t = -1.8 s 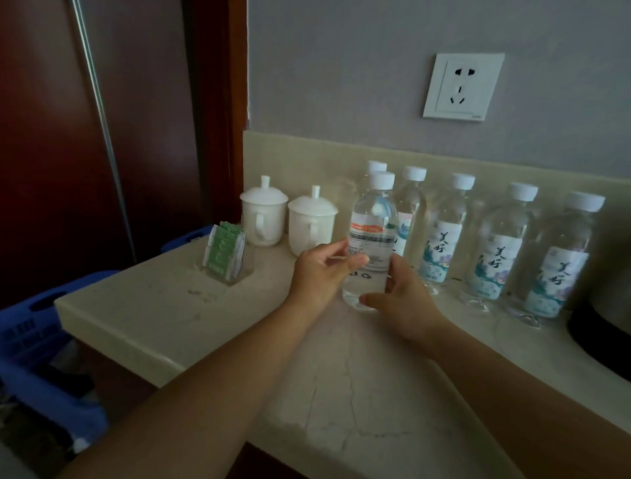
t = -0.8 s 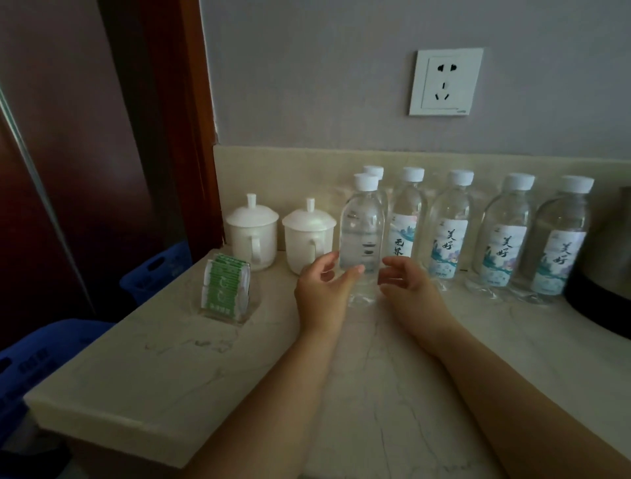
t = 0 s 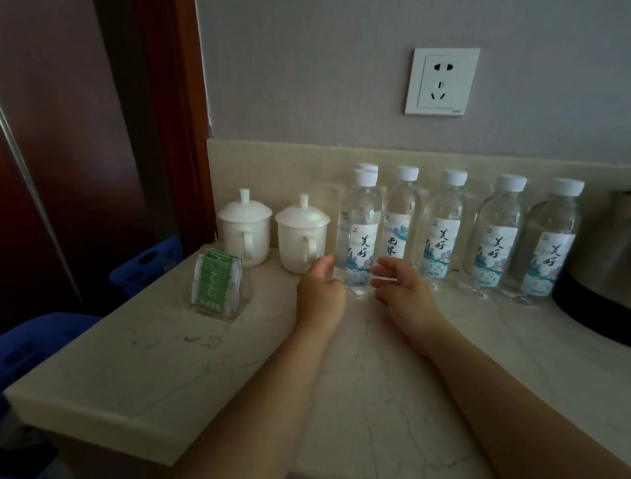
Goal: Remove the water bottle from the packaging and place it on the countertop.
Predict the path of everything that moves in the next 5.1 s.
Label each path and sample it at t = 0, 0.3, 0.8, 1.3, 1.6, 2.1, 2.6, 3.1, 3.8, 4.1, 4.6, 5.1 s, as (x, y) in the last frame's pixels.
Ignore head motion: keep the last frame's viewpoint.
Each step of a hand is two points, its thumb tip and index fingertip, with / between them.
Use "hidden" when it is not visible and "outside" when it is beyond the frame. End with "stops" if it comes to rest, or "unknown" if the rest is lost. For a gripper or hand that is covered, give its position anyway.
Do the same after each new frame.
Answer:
left hand: (330, 286)/(338, 255) (330, 287)/(335, 255) (333, 289)/(343, 252) (337, 278)/(339, 264) (356, 290)/(360, 279) (592, 374)/(578, 348) outside outside outside outside outside outside
right hand: (383, 288)/(372, 258) (380, 291)/(368, 264) (381, 288)/(374, 266) (404, 288)/(405, 273) (430, 311)/(443, 298) outside unknown

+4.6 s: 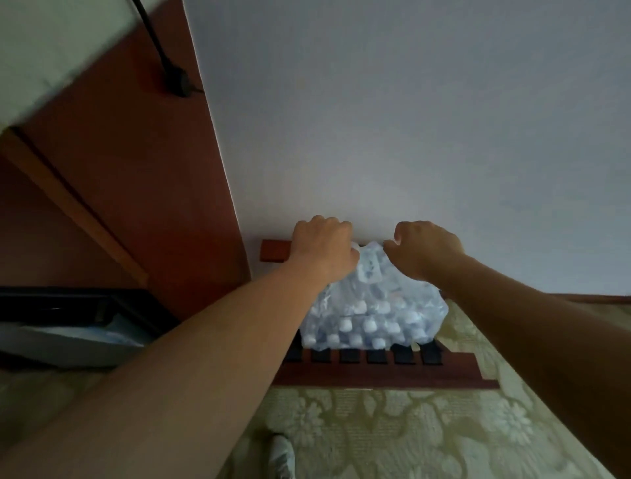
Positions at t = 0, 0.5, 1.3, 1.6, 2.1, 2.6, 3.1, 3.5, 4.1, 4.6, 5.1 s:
clear water bottle with white cap: hidden hidden hidden hidden (332, 288) (318, 267) (312, 265) (324, 242) (383, 231) (346, 211) hidden
left hand: (354, 240)/(341, 235) (339, 276)/(334, 276) (355, 281)/(355, 284) (360, 278)/(360, 285) (346, 280)/(326, 269) (321, 272)/(318, 251) (302, 277)/(307, 252) (314, 252)/(309, 216) (421, 231)/(364, 193) (453, 173)/(304, 80) unknown
right hand: (385, 233)/(396, 230) (354, 271)/(360, 264) (374, 282)/(364, 271) (365, 282)/(363, 275) (367, 287)/(360, 274) (353, 289)/(349, 273) (320, 281)/(322, 243) (329, 268)/(346, 247) (362, 283)/(392, 247) (280, 326)/(346, 252) unknown

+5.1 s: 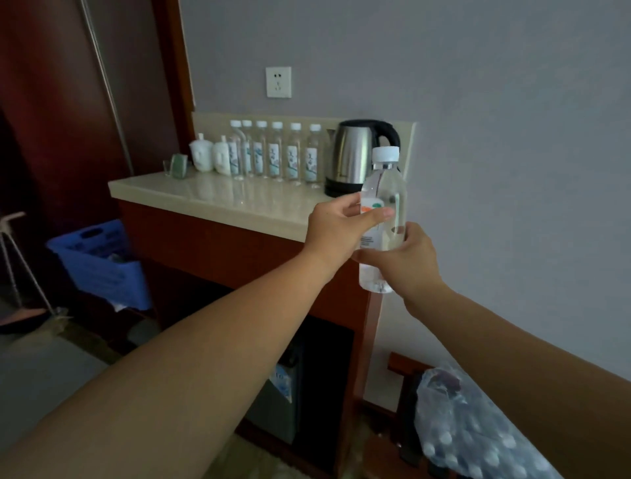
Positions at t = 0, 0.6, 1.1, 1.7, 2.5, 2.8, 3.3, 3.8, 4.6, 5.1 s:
clear water bottle with white cap: (382, 220) (263, 199) (255, 171) (263, 162) (270, 165) (270, 164) (274, 162) stops
left hand: (392, 214)/(386, 199) (237, 182)/(238, 175) (229, 153)/(227, 142) (246, 148)/(241, 139) (249, 153)/(249, 142) (248, 160)/(247, 156) (244, 175)/(250, 159) (247, 177)/(251, 153) (245, 176)/(247, 157) (244, 176)/(247, 161)
right hand: (351, 252)/(380, 233) (212, 222)/(247, 196) (210, 184)/(240, 167) (229, 170)/(254, 158) (237, 168)/(256, 160) (248, 182)/(250, 164) (252, 181)/(258, 165) (256, 180)/(259, 166) (252, 180)/(262, 170) (254, 178)/(270, 170)

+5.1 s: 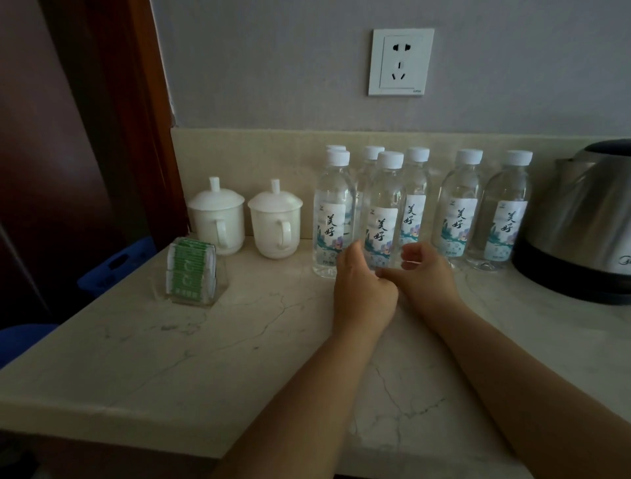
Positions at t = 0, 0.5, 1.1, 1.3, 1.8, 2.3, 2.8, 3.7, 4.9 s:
left hand: (375, 277)/(360, 236) (390, 296)/(394, 270) outside outside unknown
right hand: (376, 269)/(400, 247) (435, 301)/(441, 287) outside outside unknown

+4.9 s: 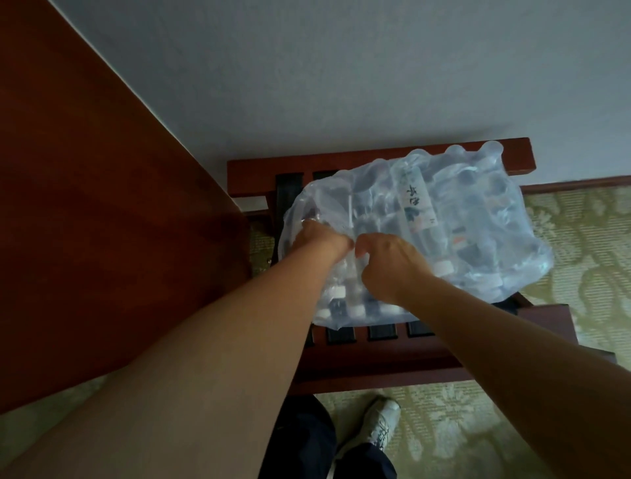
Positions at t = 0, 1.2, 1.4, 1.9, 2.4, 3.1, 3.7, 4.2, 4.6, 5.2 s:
clear water bottle with white cap: hidden hidden (335, 219) (332, 231) (378, 186) hidden hidden hidden hidden hidden
left hand: (354, 236)/(314, 222) (356, 202)/(320, 196) (356, 183)/(337, 195) (364, 214)/(340, 224) (305, 77)/(333, 181) unknown
right hand: (376, 262)/(352, 250) (355, 281)/(355, 292) (351, 284)/(353, 295) (352, 244)/(360, 186) (342, 227)/(388, 172) unknown

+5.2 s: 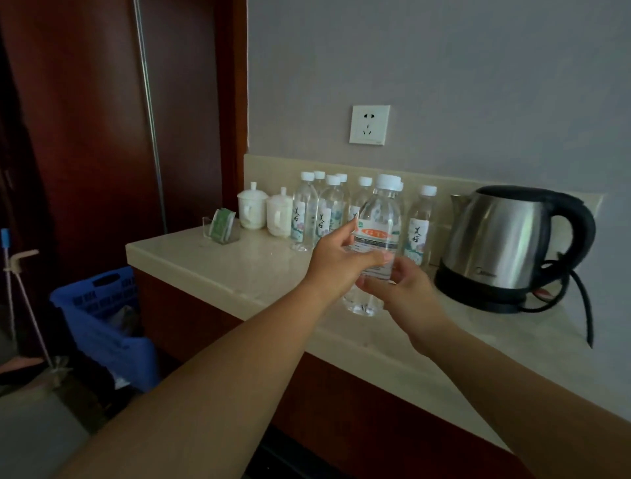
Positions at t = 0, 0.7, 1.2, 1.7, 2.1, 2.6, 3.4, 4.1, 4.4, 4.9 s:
clear water bottle with white cap: (375, 246) (352, 230) (355, 224) (355, 223) (356, 224) (358, 224) (354, 222) (354, 222) (354, 222) hidden
left hand: (389, 255)/(373, 226) (362, 243)/(345, 216) (352, 246)/(345, 228) (343, 249)/(347, 223) (340, 252)/(344, 226) (342, 253)/(345, 225) (342, 250)/(345, 241) (581, 344)/(558, 326) outside outside
right hand: (355, 279)/(367, 256) (343, 261)/(350, 244) (351, 257)/(359, 238) (352, 257)/(367, 247) (365, 262)/(362, 247) (360, 258)/(370, 247) (376, 256)/(380, 257) outside outside outside

